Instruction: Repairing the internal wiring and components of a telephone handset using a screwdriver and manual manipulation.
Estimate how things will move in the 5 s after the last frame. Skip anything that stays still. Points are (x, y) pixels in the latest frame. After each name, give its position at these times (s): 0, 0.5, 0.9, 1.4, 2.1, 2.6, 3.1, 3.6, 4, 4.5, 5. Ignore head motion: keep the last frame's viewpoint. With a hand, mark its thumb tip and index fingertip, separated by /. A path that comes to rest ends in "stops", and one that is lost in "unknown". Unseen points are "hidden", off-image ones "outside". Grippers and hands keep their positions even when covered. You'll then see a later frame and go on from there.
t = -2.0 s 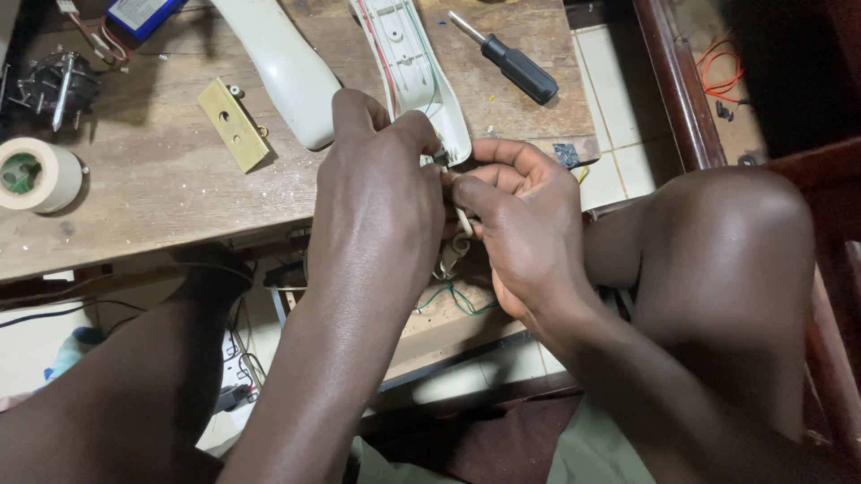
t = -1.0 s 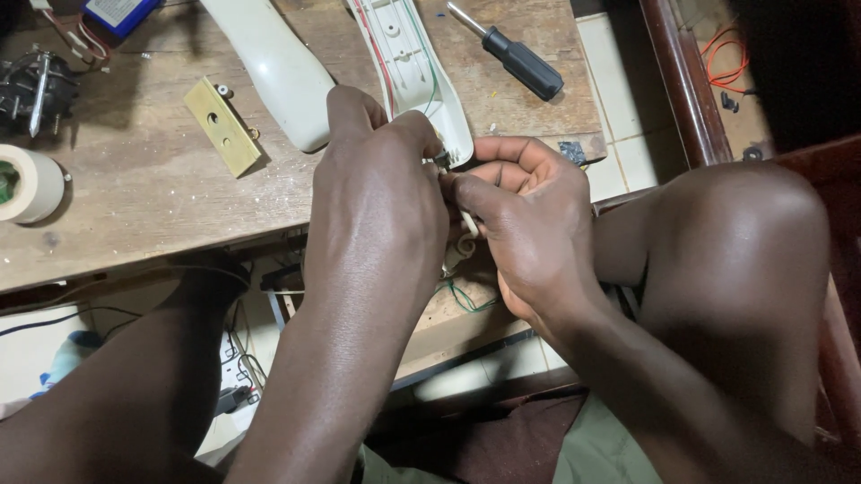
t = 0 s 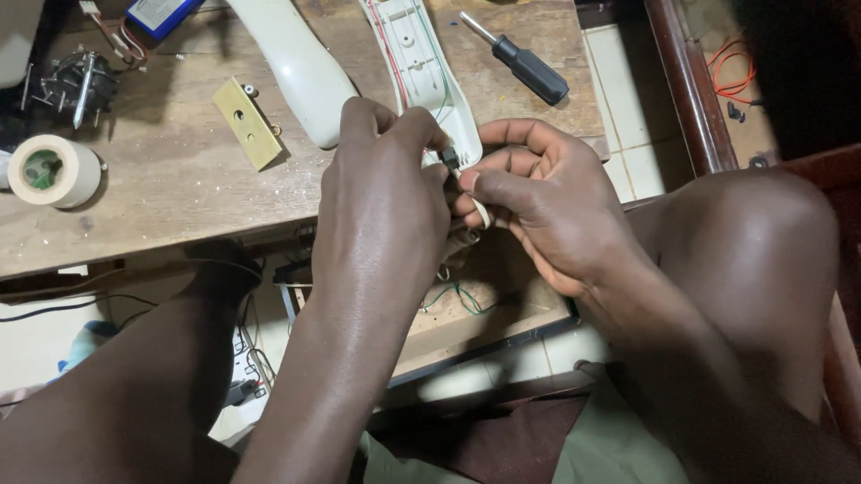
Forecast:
cream phone cord with grey jack: (470, 192) (473, 188) (480, 174) (461, 180) (454, 174) (458, 171) (466, 184) (464, 188) (466, 185) (467, 196) (464, 202)
left hand: (416, 172)/(429, 150) (428, 168)/(435, 136) (443, 162)/(449, 114) (443, 157)/(448, 141) (424, 151)/(435, 131) (430, 150)/(438, 130) (414, 156)/(442, 136) (431, 142)/(442, 138) (435, 148)/(436, 140) (437, 151)/(433, 148) (447, 162)/(436, 149)
right hand: (468, 182)/(478, 141) (468, 167)/(491, 146) (477, 156)/(492, 133) (461, 164)/(456, 126) (452, 154)/(442, 129) (452, 152)/(442, 125) (461, 184)/(482, 158) (470, 183)/(495, 165) (473, 184)/(503, 165) (460, 185)/(454, 140) (465, 186)/(448, 142)

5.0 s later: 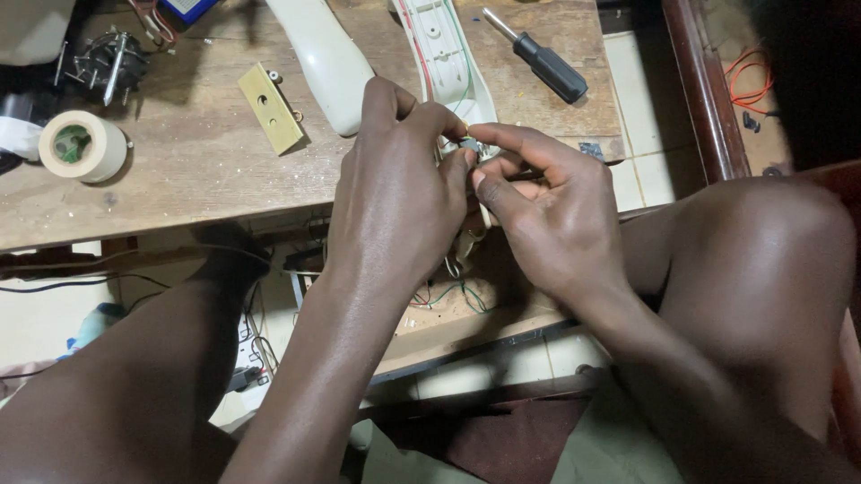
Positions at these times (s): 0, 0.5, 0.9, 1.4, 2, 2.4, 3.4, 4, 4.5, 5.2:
black-handled screwdriver: (540, 60) (540, 60) (540, 60) (540, 60) (522, 62) (513, 62) (598, 48) (508, 103) (498, 105) (490, 119)
cream phone cord with grey jack: (480, 192) (482, 187) (480, 194) (474, 170) stops
left hand: (466, 152)/(457, 138) (462, 149)/(457, 129) (465, 146)/(460, 147) (418, 122)/(419, 133) (396, 107)/(379, 67) (414, 113)/(391, 59) (418, 126)/(423, 124) (425, 119)/(433, 111) (440, 143)/(423, 56) (412, 161)/(415, 57)
right hand: (483, 176)/(469, 132) (485, 171)/(484, 140) (484, 167)/(508, 144) (507, 146)/(523, 149) (466, 18)/(464, 6) (519, 43)/(526, 14) outside (481, 119)/(469, 105) (484, 115)/(463, 100) (498, 137)/(471, 121)

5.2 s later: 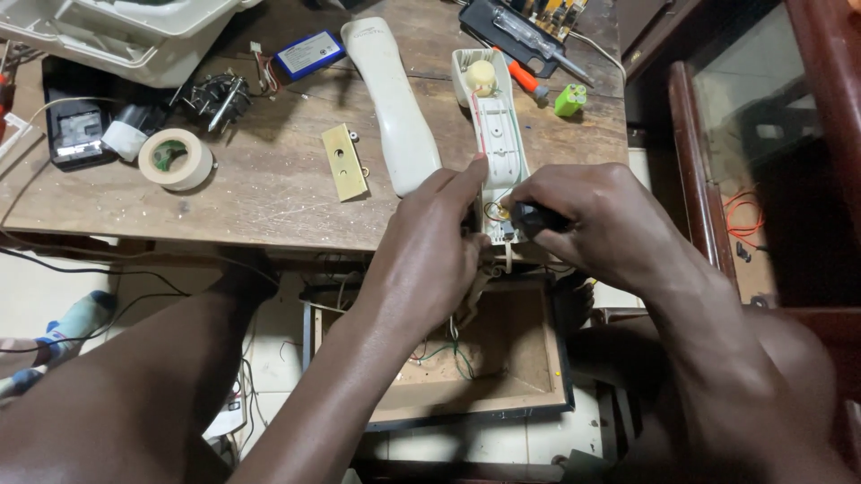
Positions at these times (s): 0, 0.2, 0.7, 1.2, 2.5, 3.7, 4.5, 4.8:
left hand: (462, 237)/(484, 156) (463, 236)/(490, 156) (463, 233)/(494, 160) (452, 233)/(490, 157) (490, 228)/(494, 205) (475, 210)/(487, 203) (477, 238)/(490, 212) (485, 232)/(492, 211)

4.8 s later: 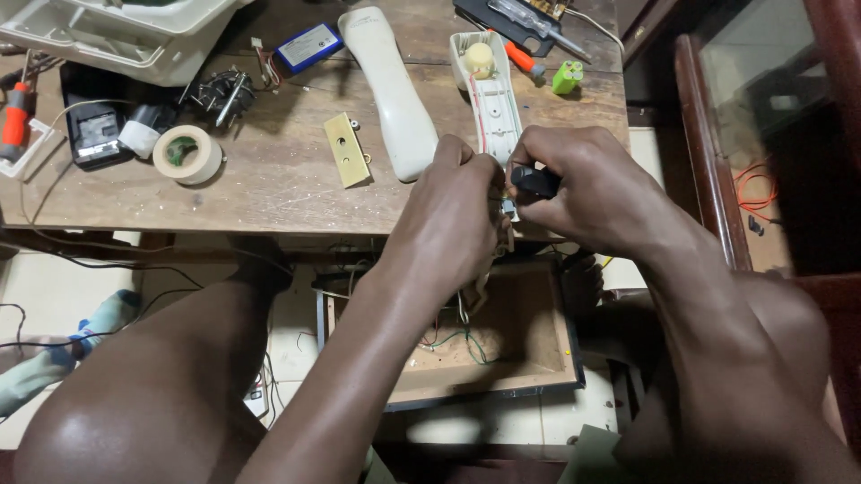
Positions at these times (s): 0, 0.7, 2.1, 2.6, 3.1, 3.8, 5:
black-handled screwdriver: (531, 181) (533, 181) (534, 180) (544, 178) (572, 168) stops
left hand: (485, 209)/(491, 190) (485, 215)/(491, 190) (492, 214)/(488, 188) (495, 216)/(494, 182) (492, 215)/(495, 183) outside outside
right hand: (528, 203)/(530, 191) (521, 199)/(525, 191) (525, 200)/(532, 191) (525, 190)/(520, 182) (537, 179)/(543, 177) (559, 181)/(546, 165) (554, 180)/(545, 162)

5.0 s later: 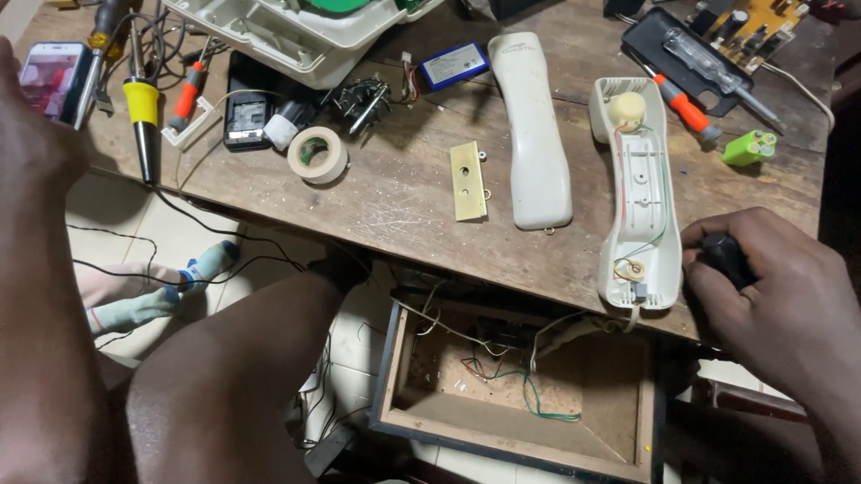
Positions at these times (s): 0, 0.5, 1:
left hand: (89, 127)/(5, 47) (52, 159)/(12, 111) (53, 146)/(4, 97)

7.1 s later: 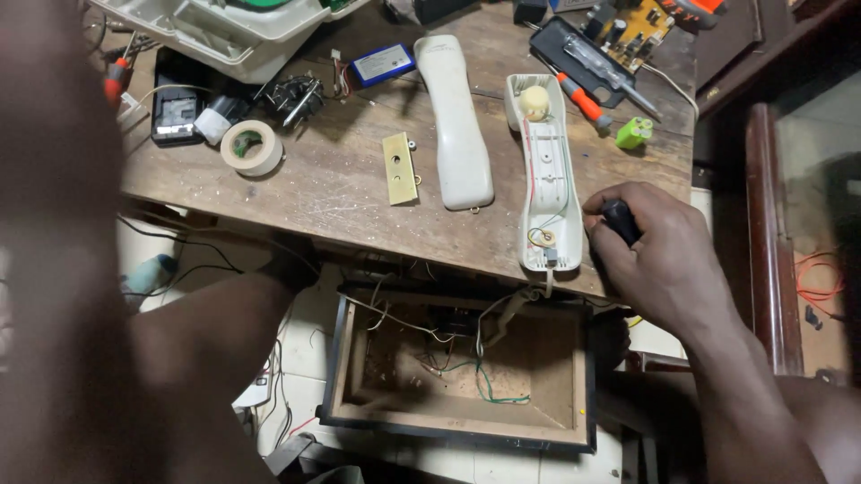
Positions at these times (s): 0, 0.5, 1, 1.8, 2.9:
black-handled screwdriver: (618, 219) (620, 217) (619, 221) (626, 221) (603, 176)
left hand: outside/(92, 12) (517, 224)/(509, 224) (507, 220)/(517, 221) (513, 225)/(523, 218) (518, 235)/(524, 228)
right hand: (597, 223)/(592, 208) (590, 224)/(597, 214) (590, 224)/(586, 213) (587, 217)/(583, 210) (595, 193)/(614, 163)

